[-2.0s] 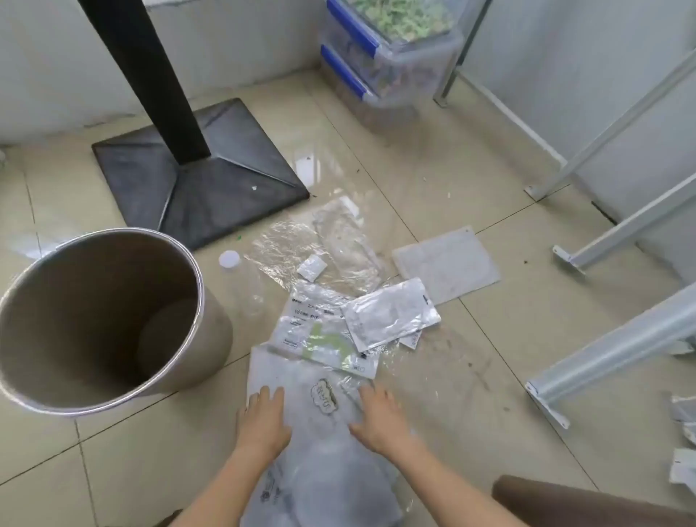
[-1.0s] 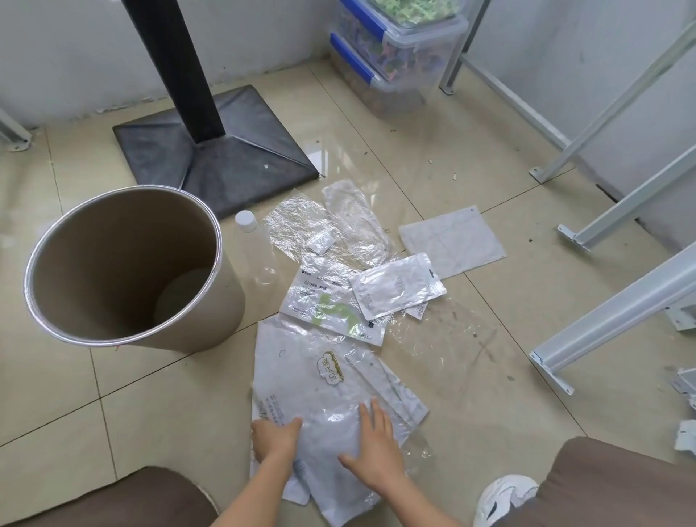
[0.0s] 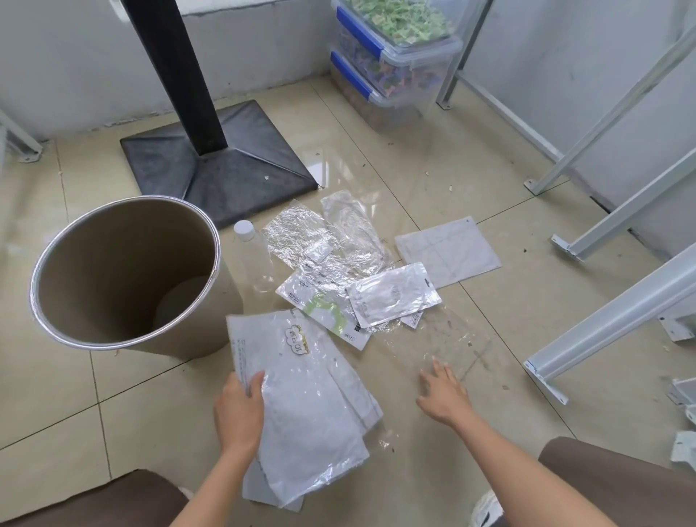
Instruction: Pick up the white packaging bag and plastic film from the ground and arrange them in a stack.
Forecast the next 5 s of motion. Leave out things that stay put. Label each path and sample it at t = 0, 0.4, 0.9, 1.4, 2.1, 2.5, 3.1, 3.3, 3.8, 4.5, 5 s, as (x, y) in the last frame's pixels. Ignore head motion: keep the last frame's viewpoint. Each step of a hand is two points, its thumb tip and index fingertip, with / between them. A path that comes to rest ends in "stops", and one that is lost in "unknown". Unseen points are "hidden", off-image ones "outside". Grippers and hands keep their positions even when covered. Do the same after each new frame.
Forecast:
large frosted white bag with gold logo: (299, 402) (300, 395) (302, 327) (312, 361) (327, 356) (319, 336) (331, 344) (328, 329) (336, 293) (349, 300) (361, 296)
clear plastic film with barcode sticker: (440, 342) (440, 342) (440, 342) (424, 320) (345, 364) (334, 351) (342, 332) (339, 311) (348, 283) hidden hidden
small glossy white pouch: (393, 294) (393, 294) (393, 294) (393, 294) (393, 294) (393, 294) (393, 294) (390, 247) (430, 192) (360, 245) (375, 239)
left hand: (258, 373)/(252, 388) (262, 360)/(254, 378) (264, 269)/(247, 282) (270, 321)/(234, 262) (286, 330)/(300, 323) (307, 341)/(306, 333) (305, 319)/(312, 308) (307, 298)/(313, 290) (323, 271)/(323, 260) (330, 276)/(333, 267) (341, 265)/(340, 258)
right hand: (420, 394)/(420, 368) (410, 391)/(404, 379) (413, 394)/(409, 379) (447, 340)/(446, 334) (321, 390)/(314, 368) (294, 398)/(299, 391) (405, 295)/(405, 263) (413, 289)/(409, 271) (445, 237)/(444, 243) (385, 276)/(381, 281) (449, 295)/(446, 275)

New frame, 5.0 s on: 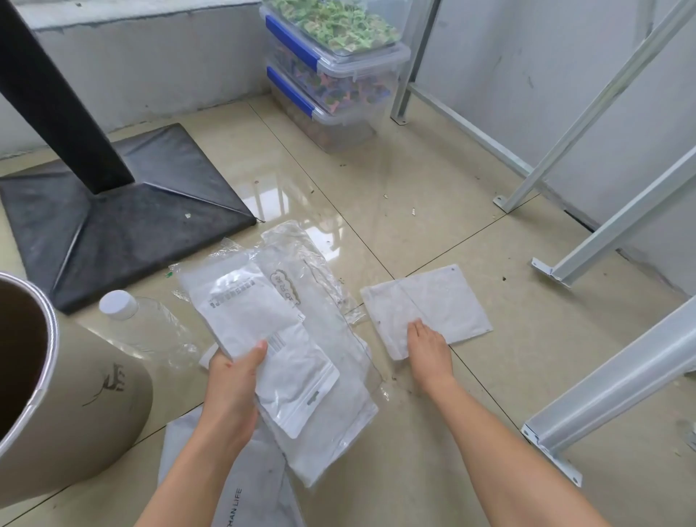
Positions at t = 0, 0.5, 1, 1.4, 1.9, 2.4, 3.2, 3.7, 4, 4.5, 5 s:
large frosted white bag with gold logo: (310, 364) (316, 353) (287, 362) (209, 442) (209, 453) (220, 465) (237, 419) (315, 412) hidden hidden hidden
small glossy white pouch: (270, 346) (281, 340) (222, 323) (10, 454) hidden hidden hidden hidden hidden hidden hidden
square frosted white bag: (425, 310) (447, 309) (292, 397) outside outside outside outside outside hidden hidden hidden
white bag printed LEISURE WEAR: (245, 484) (245, 484) (245, 484) (245, 484) outside (239, 513) (441, 442) (394, 339) (332, 350) (308, 362) (302, 360)
white bag with green print: (210, 356) (210, 356) (210, 356) (210, 356) (210, 356) (210, 356) (210, 356) (210, 356) (210, 356) (210, 356) (407, 271)
left hand: (267, 339)/(268, 327) (277, 328)/(275, 319) (272, 325)/(278, 314) (221, 406)/(220, 375) (184, 431)/(200, 393) (203, 431)/(209, 407) (209, 394)/(225, 368) (300, 392)/(315, 359) (312, 346)/(328, 343) (279, 364)/(280, 350) (276, 348)/(274, 337)
right hand: (423, 346)/(417, 319) (435, 318)/(433, 328) (282, 319)/(284, 331) (240, 398)/(209, 378) outside outside (446, 482)/(440, 485) (394, 415)/(378, 370) (297, 444)/(319, 366) (373, 345)/(363, 332) (383, 316)/(405, 286)

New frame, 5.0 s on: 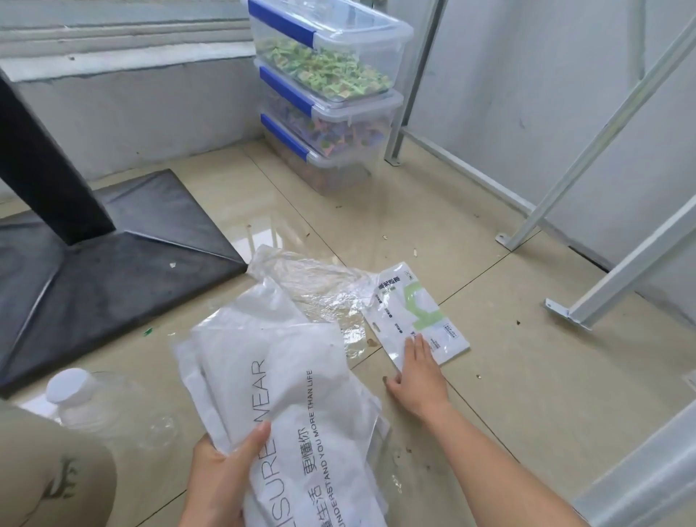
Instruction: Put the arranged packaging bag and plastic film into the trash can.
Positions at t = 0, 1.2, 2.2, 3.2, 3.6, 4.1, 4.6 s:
white bag printed LEISURE WEAR: (299, 429) hidden outside outside outside (316, 468) (312, 469)
white bag with green print: (414, 318) (269, 403) (233, 442) (225, 456) (241, 412) (259, 373) (272, 372)
crinkled clear film with white label: (343, 321) (343, 321) (313, 342) (234, 466) (257, 411) (271, 380) (285, 378)
long translucent plastic wrapper: (313, 277) (313, 277) (313, 277) (313, 277) (313, 277) (313, 277) (342, 297)
left hand: (269, 427)/(266, 412) (298, 469)/(279, 443) (235, 475)/(222, 475) (211, 422)/(262, 437) (239, 423)/(239, 417) (254, 396)/(250, 387) (268, 393)/(265, 384)
right hand: (390, 372)/(413, 336) outside/(272, 460) (340, 385)/(334, 352) outside (296, 388)/(293, 378) (344, 317)/(359, 273) (378, 361)/(365, 355)

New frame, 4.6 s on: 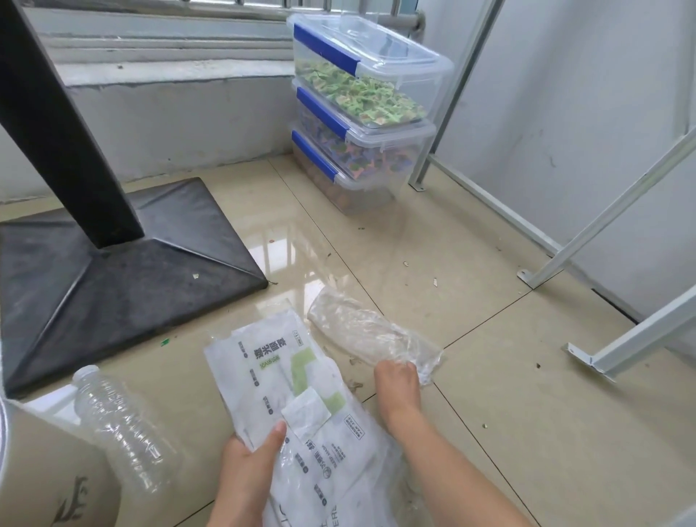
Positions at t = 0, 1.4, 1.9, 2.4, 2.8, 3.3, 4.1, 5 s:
white bag with green print: (294, 404) hidden hidden hidden (252, 490) outside hidden outside
clear plastic bottle with white cap: (123, 431) (123, 431) (153, 445) (200, 467) (261, 496) outside hidden outside

